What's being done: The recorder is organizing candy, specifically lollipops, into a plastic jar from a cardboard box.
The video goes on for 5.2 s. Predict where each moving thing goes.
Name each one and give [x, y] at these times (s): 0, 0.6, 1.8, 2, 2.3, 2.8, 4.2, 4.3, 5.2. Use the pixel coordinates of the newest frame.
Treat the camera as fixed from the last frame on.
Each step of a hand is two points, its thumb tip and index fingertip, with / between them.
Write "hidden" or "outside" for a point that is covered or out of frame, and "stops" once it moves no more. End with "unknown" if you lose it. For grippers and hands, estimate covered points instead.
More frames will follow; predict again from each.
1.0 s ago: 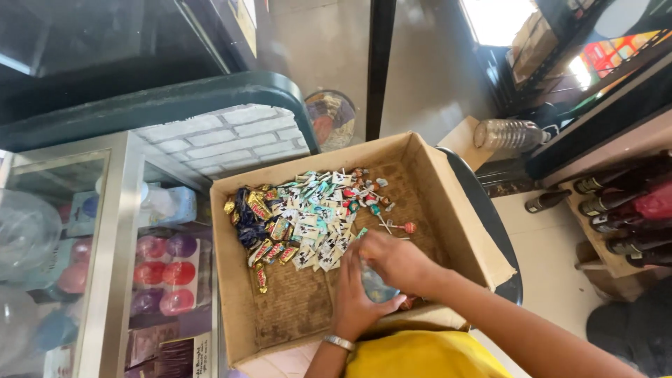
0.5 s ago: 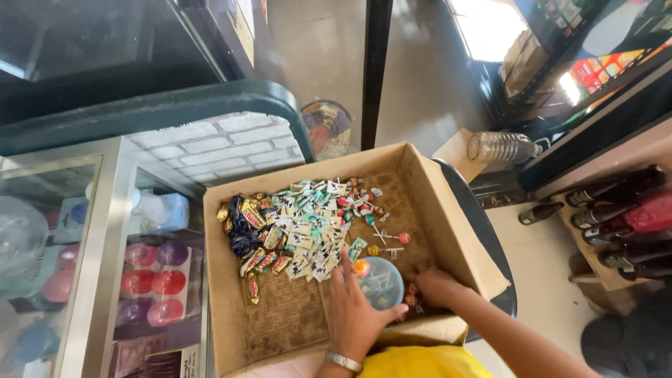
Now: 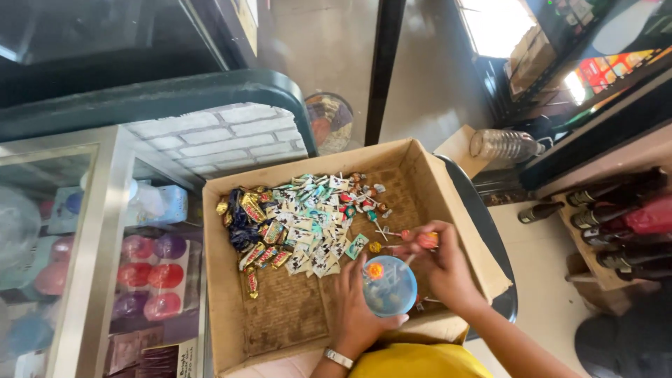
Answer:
clear bluish plastic jar: [388, 287] [386, 290] [376, 285] [377, 284] [379, 282] [378, 285] [377, 278] stops
orange-red wrapped lollipop: [375, 271] [372, 273] [356, 270] [358, 270] [360, 270] [363, 273] [358, 276] stops
orange-red wrapped lollipop: [427, 239] [407, 241] [372, 254] [375, 257] [374, 253] [377, 258] [364, 256] stops
orange-red wrapped lollipop: hidden hidden hidden [434, 258] [422, 246] hidden [385, 250] [384, 251] [377, 250]
orange-red wrapped lollipop: hidden hidden hidden [399, 317] [399, 317] [399, 317] [427, 260] [434, 243] hidden
left hand: [403, 321]/[360, 256] [402, 320]/[361, 260] [401, 312]/[345, 257] [392, 316]/[350, 256] [394, 311]/[351, 258] [397, 315]/[353, 260] [387, 305]/[337, 253] stops
right hand: [416, 248]/[422, 235] [400, 250]/[403, 239] [416, 295]/[418, 294] [429, 262]/[429, 251] [413, 254]/[412, 237] [398, 277]/[382, 247] [434, 271]/[425, 260] [432, 255]/[429, 241] [395, 270]/[391, 250]

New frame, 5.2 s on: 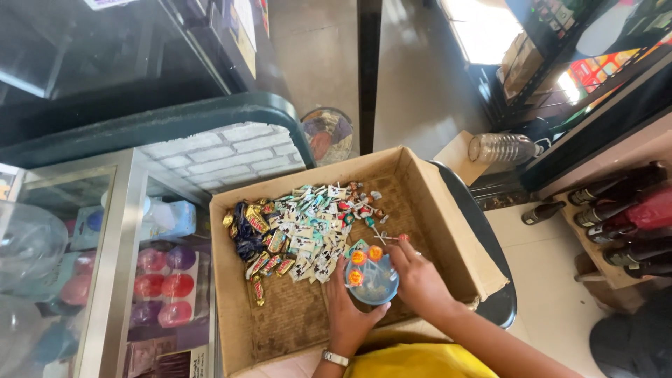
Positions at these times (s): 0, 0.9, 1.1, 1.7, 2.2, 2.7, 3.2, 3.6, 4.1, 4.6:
clear bluish plastic jar: [373, 278] [379, 281] [374, 280] [374, 283] [376, 284] [370, 282] [373, 288] [376, 287] [369, 297] [378, 291]
orange-red wrapped lollipop: [355, 277] [359, 285] [361, 290] [367, 300] [374, 301] [372, 297] [368, 303] [380, 305] [377, 317] [393, 307]
orange-red wrapped lollipop: [358, 257] [361, 263] [355, 269] [354, 281] [358, 285] [357, 281] [352, 288] [360, 295] [356, 312] [371, 307]
orange-red wrapped lollipop: [375, 253] [381, 255] [370, 255] [363, 259] [363, 264] [361, 261] [356, 268] [358, 271] [348, 288] [358, 287]
orange-red wrapped lollipop: hidden [398, 269] [391, 261] [385, 259] [385, 259] [378, 254] [376, 262] [379, 259] [364, 274] [367, 268]
orange-red wrapped lollipop: hidden hidden hidden [426, 278] [416, 276] [405, 276] [393, 276] [395, 269] [385, 279] [389, 267]
yellow wrapped lollipop: hidden hidden hidden hidden hidden hidden hidden hidden [413, 267] [438, 259]
left hand: [388, 304]/[339, 256] [383, 313]/[340, 237] [388, 308]/[334, 250] [388, 312]/[336, 251] [395, 310]/[339, 256] [392, 308]/[337, 256] [386, 318]/[332, 257] [384, 316]/[344, 258] [376, 326]/[336, 262] [393, 320]/[355, 265]
right hand: [392, 272]/[387, 252] [405, 249]/[400, 243] [412, 253]/[410, 247] [418, 279]/[429, 286] [405, 276]/[421, 283] [390, 274]/[392, 256] [420, 288]/[420, 256] [386, 265]/[379, 257] [417, 274]/[409, 255] [423, 266]/[426, 265]

